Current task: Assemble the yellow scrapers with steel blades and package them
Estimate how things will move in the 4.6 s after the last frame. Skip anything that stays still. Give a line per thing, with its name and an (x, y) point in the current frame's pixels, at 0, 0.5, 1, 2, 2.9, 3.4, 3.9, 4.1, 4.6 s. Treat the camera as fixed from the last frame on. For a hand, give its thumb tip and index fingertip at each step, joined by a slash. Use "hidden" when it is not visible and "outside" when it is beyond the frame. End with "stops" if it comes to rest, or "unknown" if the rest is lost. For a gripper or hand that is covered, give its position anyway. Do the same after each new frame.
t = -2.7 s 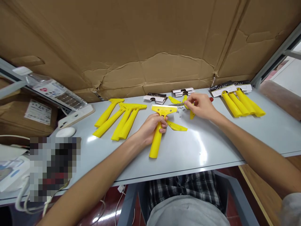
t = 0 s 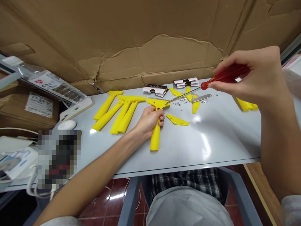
red-handled screwdriver: hidden (198, 90) (198, 89) (207, 80) (204, 82) (205, 82) (202, 84) stops

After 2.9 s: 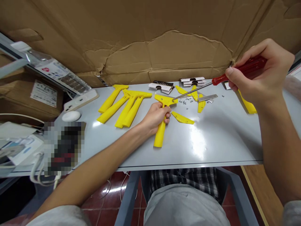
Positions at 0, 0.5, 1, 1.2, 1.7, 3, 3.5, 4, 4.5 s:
right hand: (218, 74)/(238, 69) (218, 74)/(238, 68) (217, 87)/(237, 61) (216, 81)/(235, 61) (214, 86)/(235, 58) (215, 77)/(233, 60) (213, 85)/(229, 61) (212, 87)/(229, 59) (213, 87)/(232, 55)

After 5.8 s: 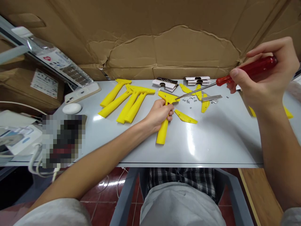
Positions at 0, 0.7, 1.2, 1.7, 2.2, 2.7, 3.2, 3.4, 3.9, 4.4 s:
red-handled screwdriver: (220, 82) (225, 80) (222, 82) (220, 83) (221, 85) (220, 85) (222, 86) (222, 85) (228, 83) (226, 86)
right hand: (225, 74)/(243, 56) (237, 66)/(253, 62) (231, 85)/(255, 61) (224, 75)/(245, 64) (224, 85)/(247, 66) (228, 86)/(250, 63) (226, 88)/(252, 64) (227, 87)/(248, 66) (244, 75)/(258, 67) (239, 75)/(252, 72)

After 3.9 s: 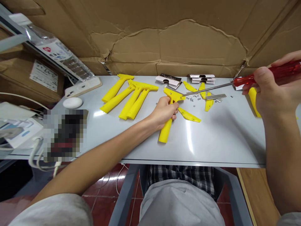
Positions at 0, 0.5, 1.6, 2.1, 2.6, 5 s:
red-handled screwdriver: (237, 82) (233, 85) (232, 85) (233, 85) (233, 86) hidden
right hand: (256, 73)/(270, 65) (251, 72)/(264, 70) (247, 75)/(263, 73) (250, 73)/(266, 73) (246, 72)/(266, 74) unknown

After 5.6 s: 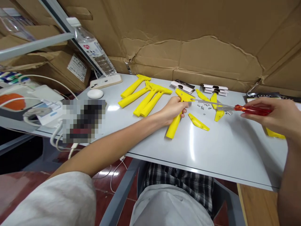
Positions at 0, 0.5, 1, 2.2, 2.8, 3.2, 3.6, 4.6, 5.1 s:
yellow scraper with steel blade: (178, 114) (183, 114) (186, 119) (193, 121) stops
red-handled screwdriver: (238, 108) (238, 102) (231, 105) (258, 109) stops
black and white packaging card: (215, 87) (215, 87) (215, 87) hidden (205, 87) (199, 91) (204, 93) (203, 109) (202, 105)
left hand: (190, 107)/(187, 103) (192, 102)/(191, 98) (196, 109)/(191, 101) (188, 100)/(186, 104) (190, 94)/(187, 101) (191, 99)/(187, 91) (195, 101)/(188, 93) (198, 108)/(196, 98) (196, 104)/(193, 96)
right hand: (242, 115)/(248, 107) (241, 110)/(243, 107) (232, 109)/(234, 108) unknown

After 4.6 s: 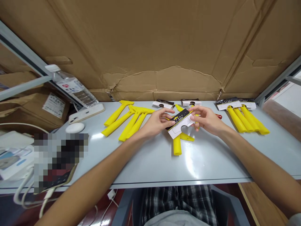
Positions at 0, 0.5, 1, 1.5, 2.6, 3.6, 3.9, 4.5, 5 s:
yellow scraper with steel blade: (176, 137) (176, 137) (176, 137) hidden (171, 117) (168, 110) (169, 111) (172, 116) (172, 114)
black and white packaging card: (180, 123) (178, 121) (182, 117) (186, 117) (186, 140) (190, 125) (189, 125) (182, 130) (183, 125)
left hand: (177, 123)/(174, 114) (175, 119)/(172, 113) (169, 116)/(171, 115) unknown
right hand: (190, 118)/(189, 112) (189, 122)/(191, 118) (192, 117)/(192, 120) (194, 113)/(195, 119) (194, 135)/(197, 138) (198, 129)/(196, 127) (197, 130)/(195, 127) (188, 128)/(186, 129) (183, 126)/(185, 122)

